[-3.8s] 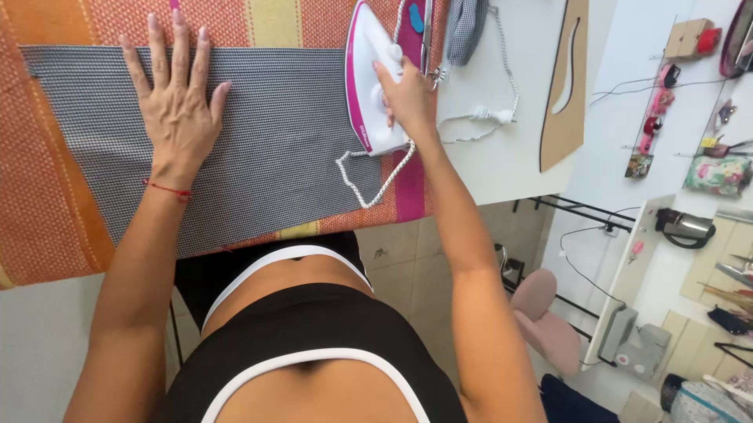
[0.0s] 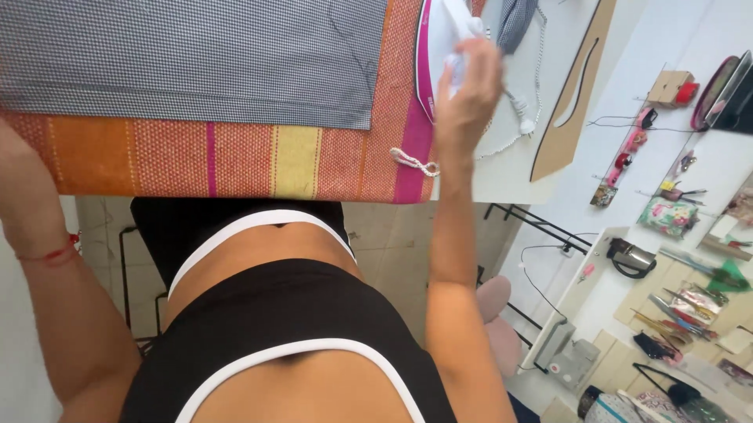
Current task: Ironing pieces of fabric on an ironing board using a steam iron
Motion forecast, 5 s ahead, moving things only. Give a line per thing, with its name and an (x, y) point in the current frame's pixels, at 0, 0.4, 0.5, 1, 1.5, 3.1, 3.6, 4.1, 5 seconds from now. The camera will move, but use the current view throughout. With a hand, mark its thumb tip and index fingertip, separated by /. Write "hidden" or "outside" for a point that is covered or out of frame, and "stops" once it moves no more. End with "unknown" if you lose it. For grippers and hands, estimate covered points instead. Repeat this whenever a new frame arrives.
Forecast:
white and pink steam iron: (447, 56) (446, 53) (436, 51) (283, 96) (140, 96) (536, 145) (556, 172) (544, 170) (558, 168)
grey checked fabric piece: (194, 56) (190, 62) (192, 49) (221, 26) stops
grey checked fabric piece: hidden hidden hidden outside outside hidden hidden outside (251, 129)
right hand: (445, 69)/(454, 50) (457, 29)/(455, 53) (433, 45)/(446, 62) (280, 119)/(299, 101) (128, 124)/(164, 101) (552, 163)/(541, 164) (544, 176)/(550, 177) (531, 174)/(534, 174) (463, 111)/(471, 101)

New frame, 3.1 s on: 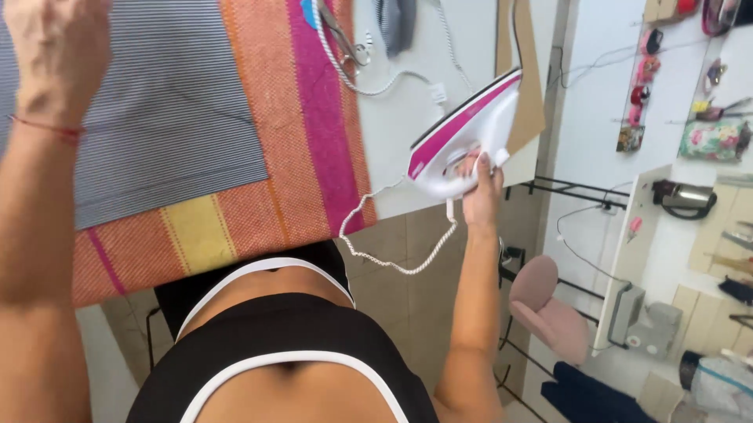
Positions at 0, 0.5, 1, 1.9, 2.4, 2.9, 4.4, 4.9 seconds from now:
white and pink steam iron: (465, 139) (514, 153) (501, 154) (482, 162) (482, 162) (482, 162) (482, 162) (511, 139)
grey checked fabric piece: hidden hidden (169, 47) (107, 254) (54, 90) (78, 164) (119, 155) (119, 155)
right hand: (480, 156)/(472, 159) (498, 162)/(507, 160) (484, 164)/(489, 162) (271, 175)/(263, 168) (255, 59)/(243, 59) (275, 160)/(263, 157) (482, 172)/(510, 182) (516, 140)/(535, 134)

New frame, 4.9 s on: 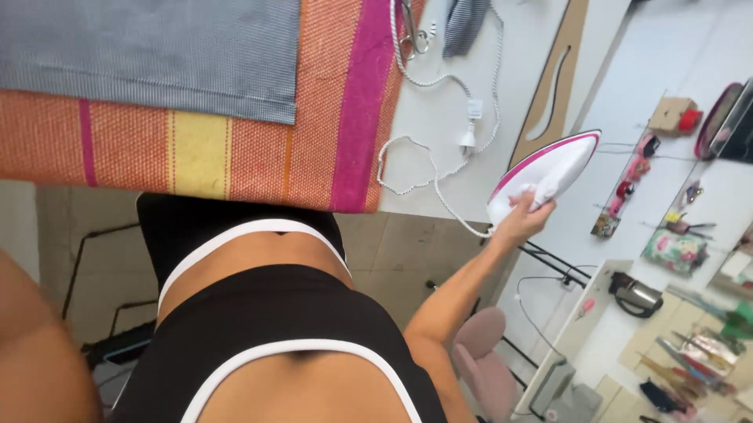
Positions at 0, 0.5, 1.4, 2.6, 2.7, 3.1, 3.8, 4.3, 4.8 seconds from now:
white and pink steam iron: (541, 179) (216, 137) outside (257, 148) (259, 148) (149, 84) outside outside (291, 5)
right hand: (530, 187)/(548, 188) (245, 164)/(272, 142) (4, 153)/(36, 124) (259, 155)/(283, 143) (260, 154)/(287, 132) (130, 104)/(175, 89) outside outside outside

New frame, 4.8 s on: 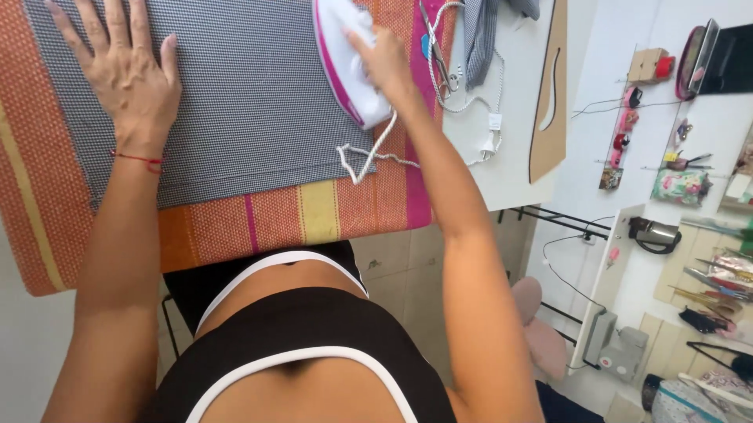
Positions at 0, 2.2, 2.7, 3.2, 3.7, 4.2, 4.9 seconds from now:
white and pink steam iron: (351, 61) (399, 135) stops
grey checked fabric piece: (224, 94) outside (315, 158) stops
grey checked fabric piece: (479, 41) (479, 41) (508, 33) (535, 26) (653, 151) (505, 173) (240, 274)
right hand: (345, 40)/(363, 32) outside unknown

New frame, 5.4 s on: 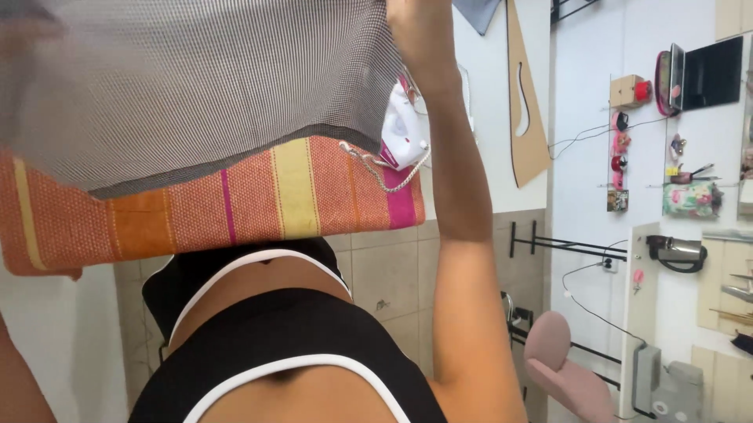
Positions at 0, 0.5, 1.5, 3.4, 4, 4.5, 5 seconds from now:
white and pink steam iron: (402, 127) (402, 127) (402, 127) (288, 115) (206, 120) (133, 119) (101, 115)
grey checked fabric piece: (206, 88) (179, 120) (206, 179) stops
left hand: (19, 56)/(38, 92) (37, 239)/(56, 210) unknown
right hand: (396, 5)/(399, 15) (380, 158)/(366, 154) (364, 165)/(366, 139) (291, 135)/(311, 128) (218, 137)/(239, 126) (148, 137)/(181, 123) (111, 133)/(125, 106)

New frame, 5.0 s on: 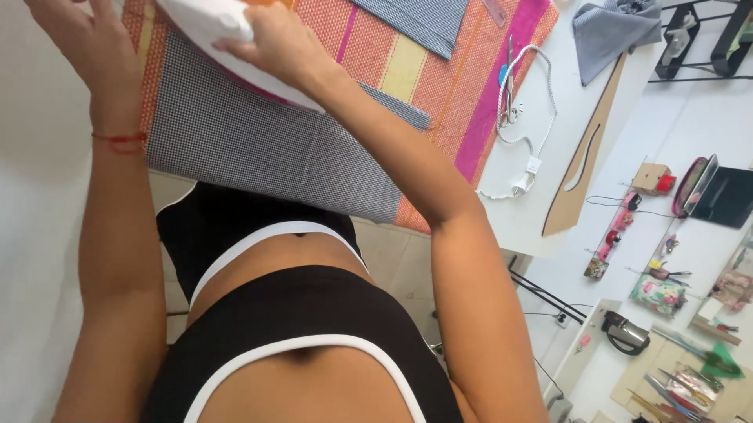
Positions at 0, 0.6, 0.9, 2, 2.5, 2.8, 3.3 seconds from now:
white and pink steam iron: (235, 41) (340, 80) (398, 111) (357, 133) (311, 152) (357, 117) (401, 126)
right hand: (217, 50)/(238, 25) (327, 79)/(339, 68) (389, 104)/(398, 111) (343, 136)/(353, 137) (299, 157)/(318, 150) (348, 114)/(359, 117) (396, 113)/(397, 127)

